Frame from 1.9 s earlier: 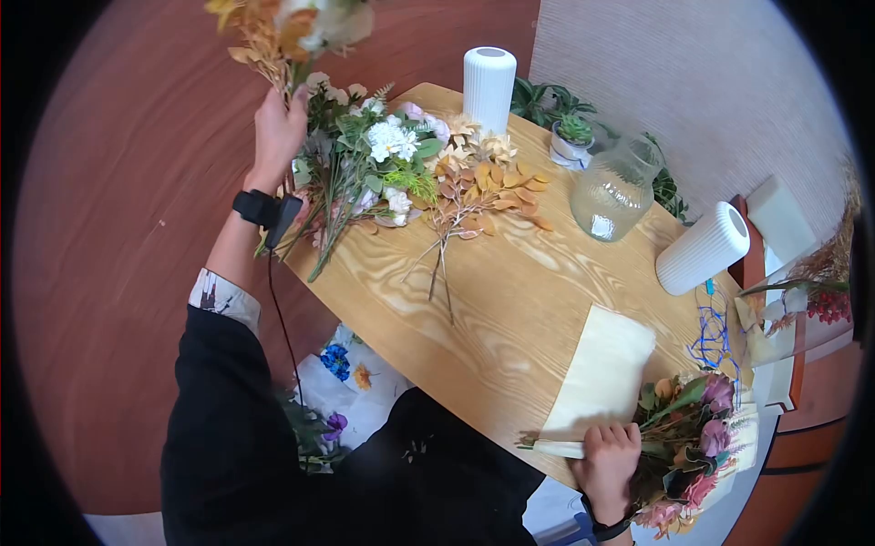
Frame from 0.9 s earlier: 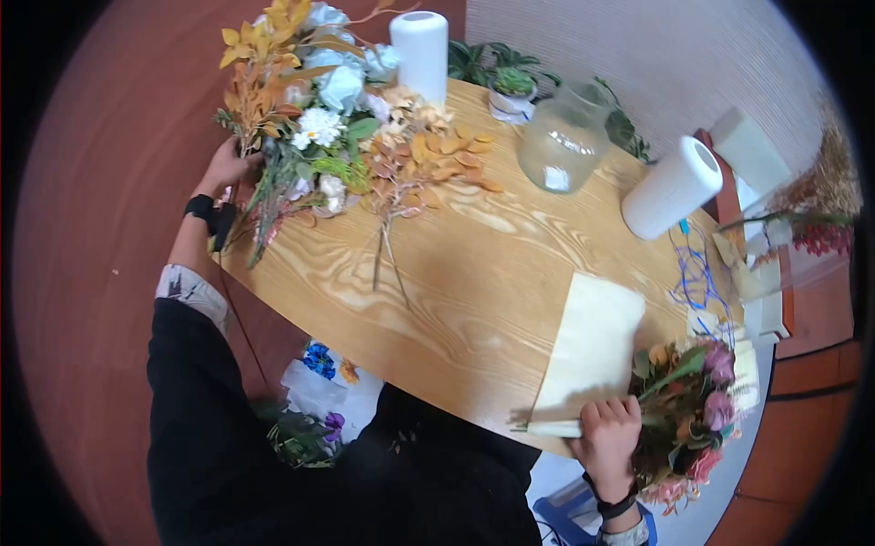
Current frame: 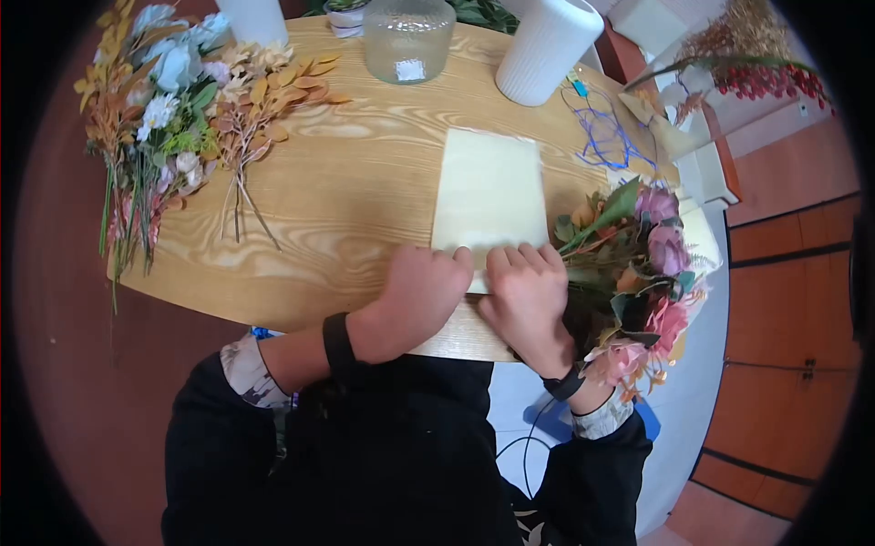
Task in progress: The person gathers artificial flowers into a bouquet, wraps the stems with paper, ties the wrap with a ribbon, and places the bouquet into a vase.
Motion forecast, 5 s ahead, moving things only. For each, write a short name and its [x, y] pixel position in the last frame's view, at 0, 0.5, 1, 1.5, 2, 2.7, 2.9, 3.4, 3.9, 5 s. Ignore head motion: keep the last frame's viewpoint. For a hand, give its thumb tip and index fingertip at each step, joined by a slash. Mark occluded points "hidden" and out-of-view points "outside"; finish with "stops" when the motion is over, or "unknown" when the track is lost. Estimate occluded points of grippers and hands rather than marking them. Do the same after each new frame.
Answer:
pink, purple and orange flower bouquet: [622, 280] [621, 278] [615, 232] [621, 249] [612, 224] [625, 240] [619, 233] [616, 248] [621, 249] [637, 246]
cream wrapping paper sheet: [489, 205] [468, 217] [470, 199] [497, 210] [473, 193] [487, 203] [462, 210] [460, 217] [467, 220] [492, 206]
left hand: [443, 280]/[445, 271] [439, 309]/[438, 302] [447, 287]/[436, 276] [454, 303]/[443, 288] [454, 285]/[445, 274] [447, 277]/[441, 259] [443, 294]/[433, 285] [445, 333]/[436, 317] [428, 303]/[424, 289] [457, 225]/[457, 217]
right hand: [493, 289]/[500, 276] [497, 294]/[504, 286] [491, 280]/[491, 274] [489, 288]/[498, 274] [501, 273]/[504, 254] [499, 265]/[506, 262] [491, 266]/[496, 260] [486, 273]/[493, 270] [502, 271]/[504, 267] [512, 266]/[517, 252]

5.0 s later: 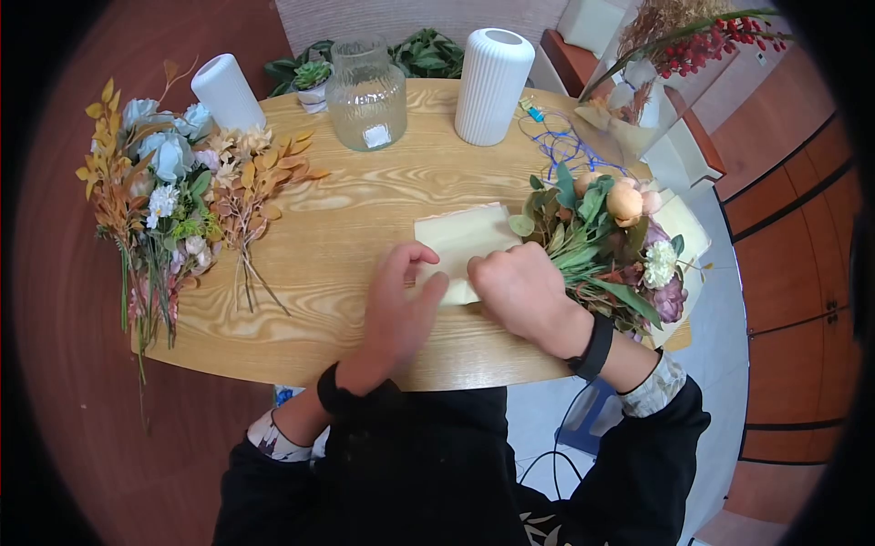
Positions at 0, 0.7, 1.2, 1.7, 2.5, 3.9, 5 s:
pink, purple and orange flower bouquet: [602, 253] [592, 252] [590, 224] [595, 223] [595, 243] [586, 238] [583, 226]
cream wrapping paper sheet: [459, 248] [442, 251] [435, 256] [443, 255] [451, 285] [459, 302] [455, 290]
left hand: [430, 272]/[430, 264] [452, 331]/[440, 321] [438, 314]/[438, 307] [434, 311]/[434, 306] [433, 341]/[437, 336] [446, 347]/[443, 344] [450, 336]/[450, 322]
right hand: [490, 297]/[492, 284] [479, 302]/[479, 294] [476, 289]/[473, 281] [482, 281]/[484, 278] [497, 316]/[499, 304] [495, 309]/[494, 299] [486, 303]/[487, 302]

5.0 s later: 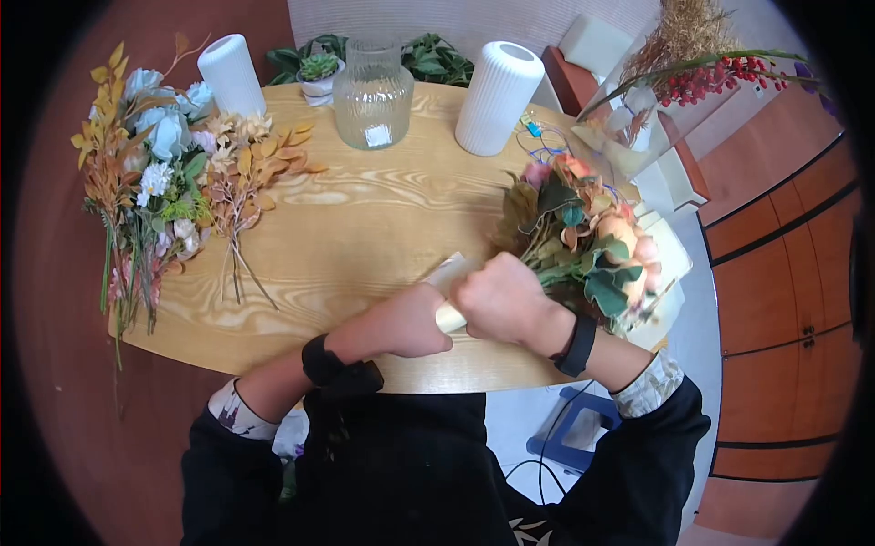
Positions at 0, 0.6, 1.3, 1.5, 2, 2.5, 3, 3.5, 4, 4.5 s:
pink, purple and orange flower bouquet: [577, 242] [579, 245] [582, 258] [578, 261] [598, 253] [598, 249] [593, 248] [588, 250] stops
cream wrapping paper sheet: [448, 295] [436, 299] [447, 312] [440, 328] [451, 296] [455, 293] [467, 277] [464, 278] [458, 286] [455, 294]
left hand: [441, 340]/[441, 326] [420, 348]/[420, 339] [429, 330]/[425, 322] [421, 342]/[420, 330] [427, 318]/[428, 307] [437, 306]/[437, 293] [428, 295]/[429, 288] [424, 290]/[427, 287] [425, 300]/[428, 294] [424, 305]/[428, 298]
right hand: [479, 310]/[480, 308] [474, 308]/[473, 304] [477, 317]/[473, 312] [469, 321]/[467, 318] [481, 300]/[481, 295] [482, 296]/[483, 293] [506, 282]/[504, 268] [499, 280]/[476, 226] [472, 288]/[475, 272] [481, 299]/[482, 292]

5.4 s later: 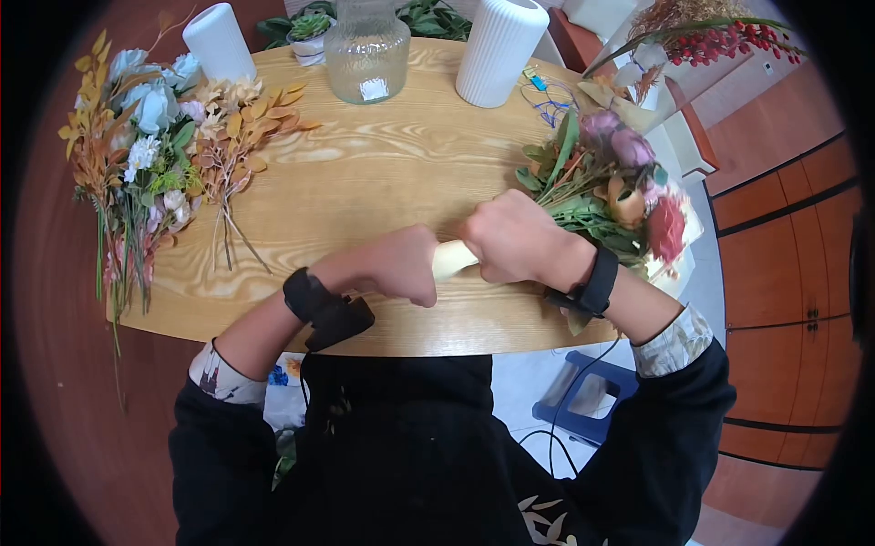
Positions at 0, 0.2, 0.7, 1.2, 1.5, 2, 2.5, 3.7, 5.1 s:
pink, purple and orange flower bouquet: [602, 195] [609, 190] [630, 210] [612, 193] [607, 186] [602, 178] [606, 188] [584, 170] [607, 98]
cream wrapping paper sheet: [453, 257] [452, 249] [464, 236] [464, 228] [461, 239] [453, 247] [449, 253] [467, 247] hidden
left hand: [420, 295]/[418, 280] [416, 291]/[415, 281] [384, 239]/[382, 231] [431, 224]/[436, 220] [432, 245]/[430, 242] [425, 278]/[424, 274] [416, 294]/[406, 286] [452, 294]/[443, 291] [479, 223]/[479, 200]
right hand: [490, 256]/[490, 251] [495, 249]/[493, 243] [521, 246]/[518, 241] [488, 236]/[485, 231] [484, 240]/[486, 236] [481, 242]/[487, 236] [489, 256]/[489, 248] [490, 243]/[499, 237] [479, 214]/[470, 197]

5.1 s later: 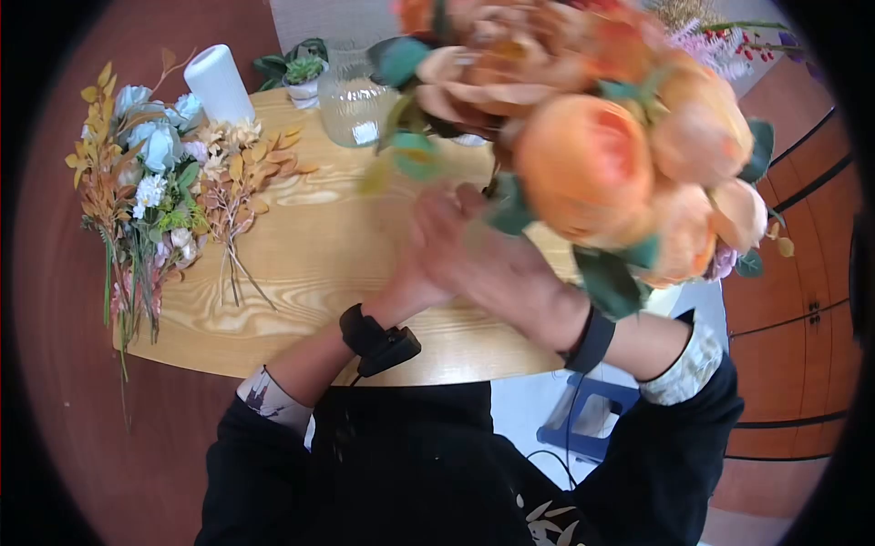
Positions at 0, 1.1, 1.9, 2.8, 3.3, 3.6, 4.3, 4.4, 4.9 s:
pink, purple and orange flower bouquet: [581, 130] [451, 188] [566, 67] [563, 55] [558, 40] [546, 95] [430, 220] [428, 206] [407, 216]
cream wrapping paper sheet: hidden hidden [473, 252] [461, 204] [461, 192] hidden hidden hidden hidden
left hand: [468, 258]/[467, 236] [422, 265]/[419, 249] [465, 336]/[468, 309] [445, 301]/[441, 269] [471, 300]/[463, 284] unknown
right hand: [467, 251]/[458, 235] [473, 320]/[471, 279] [427, 256]/[442, 292] [407, 214]/[454, 226] [399, 202]/[443, 220] [441, 218]/[446, 221] [435, 230]/[441, 236] [427, 204]/[435, 212] [427, 224]/[434, 232]

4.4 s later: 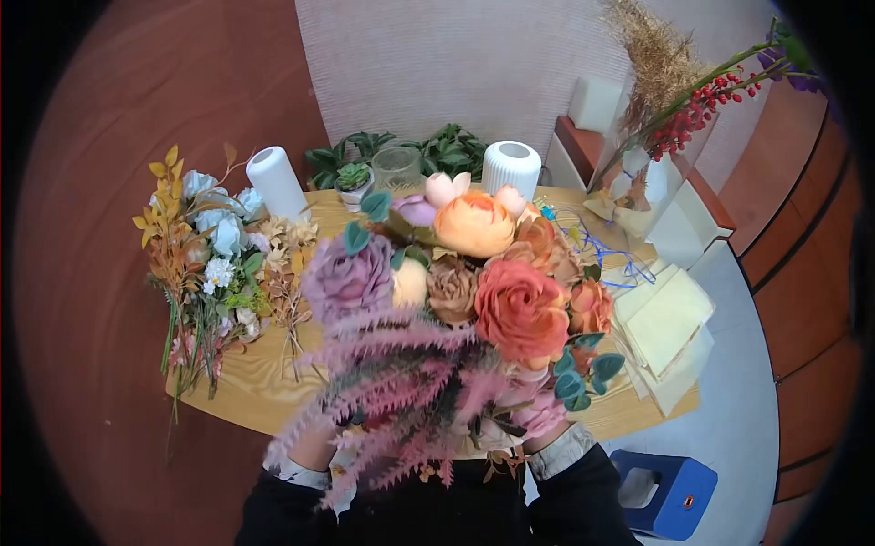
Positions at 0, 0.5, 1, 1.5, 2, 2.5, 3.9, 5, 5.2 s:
pink, purple and orange flower bouquet: [458, 314] [444, 319] [492, 236] [524, 198] [552, 200] [541, 190] [446, 239] [441, 253] [457, 214]
cream wrapping paper sheet: hidden hidden hidden [458, 376] [462, 339] [459, 332] hidden hidden [429, 367]
left hand: [424, 333]/[419, 298] [365, 444]/[361, 425] [479, 362]/[478, 334] [478, 404]/[482, 396] [481, 342]/[477, 330] [476, 333]/[466, 323] [403, 311]/[436, 301] [429, 376]/[428, 350] [455, 385]/[448, 357]
right hand: [457, 313]/[464, 318] [460, 326]/[465, 333] [451, 313]/[458, 320] [444, 326]/[475, 331] [455, 289]/[474, 296] [445, 290]/[461, 302] [426, 333]/[435, 295] [428, 338]/[415, 325] [411, 325]/[409, 319]

